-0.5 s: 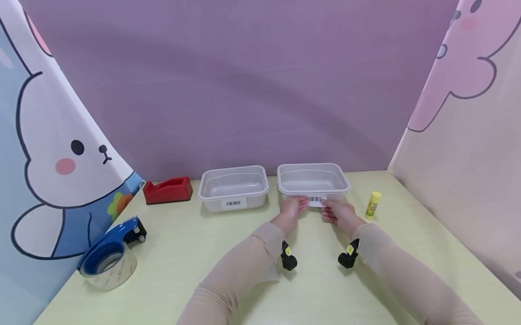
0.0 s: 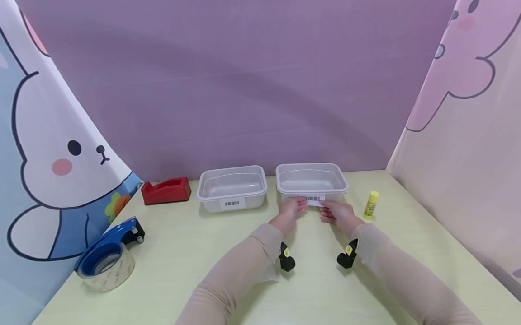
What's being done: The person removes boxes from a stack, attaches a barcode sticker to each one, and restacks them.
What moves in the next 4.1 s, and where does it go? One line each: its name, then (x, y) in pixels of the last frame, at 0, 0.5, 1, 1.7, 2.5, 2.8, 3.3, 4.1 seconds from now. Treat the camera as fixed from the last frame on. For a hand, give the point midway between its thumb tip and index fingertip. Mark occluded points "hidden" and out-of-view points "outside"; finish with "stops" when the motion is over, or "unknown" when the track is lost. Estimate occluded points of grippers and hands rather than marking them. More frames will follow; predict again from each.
left hand: (302, 200) (304, 200) (304, 201) (305, 202) (300, 206) (293, 202) (285, 186) unknown
right hand: (321, 203) (320, 203) (321, 200) (321, 200) (321, 202) (327, 200) (334, 179) unknown

